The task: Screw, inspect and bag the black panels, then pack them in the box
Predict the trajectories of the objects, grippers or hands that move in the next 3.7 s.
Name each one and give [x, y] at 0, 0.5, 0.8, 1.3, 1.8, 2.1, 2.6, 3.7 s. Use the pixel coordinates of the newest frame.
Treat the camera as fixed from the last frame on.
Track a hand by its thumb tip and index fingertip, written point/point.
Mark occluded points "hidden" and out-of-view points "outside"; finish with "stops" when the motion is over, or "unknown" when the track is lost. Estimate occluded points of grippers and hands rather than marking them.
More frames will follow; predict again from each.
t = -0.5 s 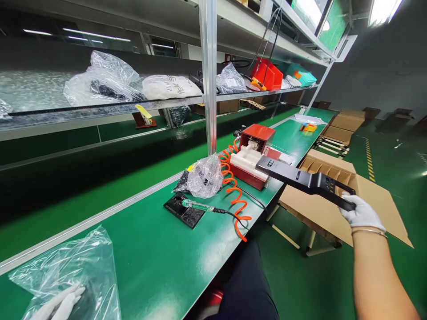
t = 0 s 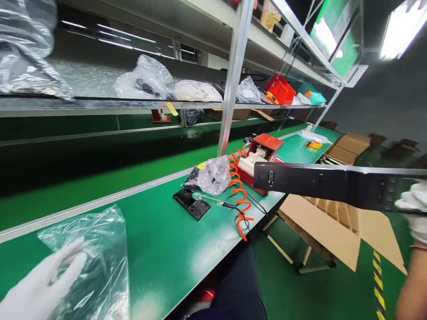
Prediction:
long black plastic panel: [271, 193] [114, 198] hidden hidden hidden hidden hidden hidden

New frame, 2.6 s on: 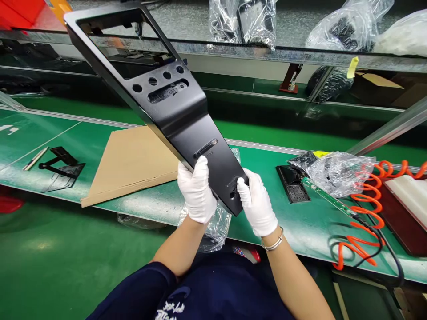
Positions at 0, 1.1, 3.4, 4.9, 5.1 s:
long black plastic panel: [177, 116] [177, 115] [230, 151] [245, 170] [246, 170]
left hand: [205, 154]/[199, 150] [206, 156]/[201, 151] [219, 140]/[225, 145] [166, 158]/[172, 170] [157, 164]/[172, 172]
right hand: [240, 182]/[239, 169] [232, 188]/[246, 169] [256, 204]/[246, 199] [285, 172]/[271, 169] [281, 177]/[270, 176]

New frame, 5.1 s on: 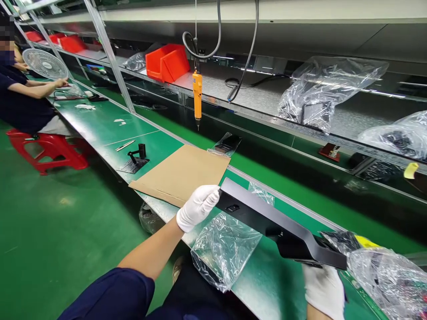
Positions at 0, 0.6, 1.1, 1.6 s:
long black plastic panel: [280, 227] [264, 216] [244, 203] [251, 233]
left hand: [219, 193]/[221, 202] [209, 180]/[216, 183] [206, 173]/[227, 167] [223, 183]/[253, 184]

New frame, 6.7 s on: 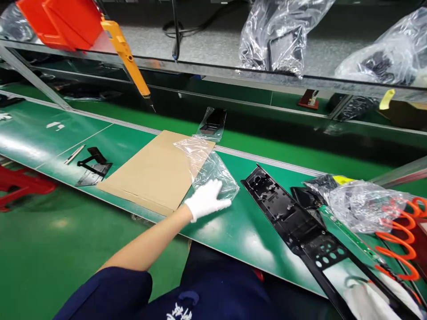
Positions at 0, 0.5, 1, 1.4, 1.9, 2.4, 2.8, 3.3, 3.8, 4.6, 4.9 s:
long black plastic panel: hidden [277, 243] [267, 237] [260, 234] [261, 231] [262, 233] [242, 212] [249, 196] [245, 199] [244, 206] [241, 200]
clear plastic bag: [208, 167] [203, 170] [188, 173] [184, 174] [183, 175] [194, 183] [220, 195] [240, 188] [241, 197] [242, 206] [238, 200]
left hand: [222, 192]/[217, 177] [218, 181]/[216, 187] [221, 190]/[217, 189] [211, 194]/[209, 197] [210, 196]/[205, 199] [219, 207]/[217, 212] [276, 239]/[271, 239] [287, 225]/[280, 232] [278, 259]/[270, 259] [221, 200]/[222, 190] [276, 252]/[264, 238]

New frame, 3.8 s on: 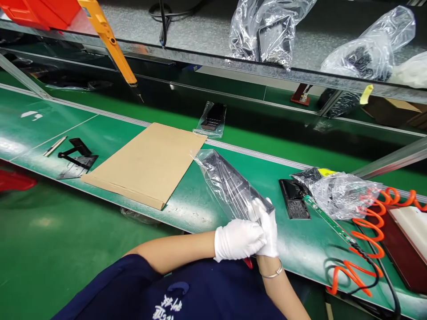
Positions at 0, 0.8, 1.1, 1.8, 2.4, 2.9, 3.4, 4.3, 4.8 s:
long black plastic panel: [235, 190] [234, 198] [231, 191] [227, 190] [224, 192] [231, 197] [244, 207] stops
clear plastic bag: [230, 188] [232, 198] [228, 191] [221, 190] [226, 198] [236, 204] [241, 216] [240, 211] [242, 208]
left hand: [263, 244]/[256, 245] [211, 191]/[212, 181] [262, 238]/[252, 226] [250, 251]/[246, 252] [221, 180]/[218, 174] [223, 187]/[221, 173] unknown
right hand: [260, 204]/[266, 198] [262, 230]/[262, 232] [255, 218]/[256, 225] [247, 214]/[245, 207] [240, 217]/[242, 216] [292, 235]/[293, 220] [250, 247]/[247, 242] [254, 249]/[251, 247] [252, 250]/[251, 251]

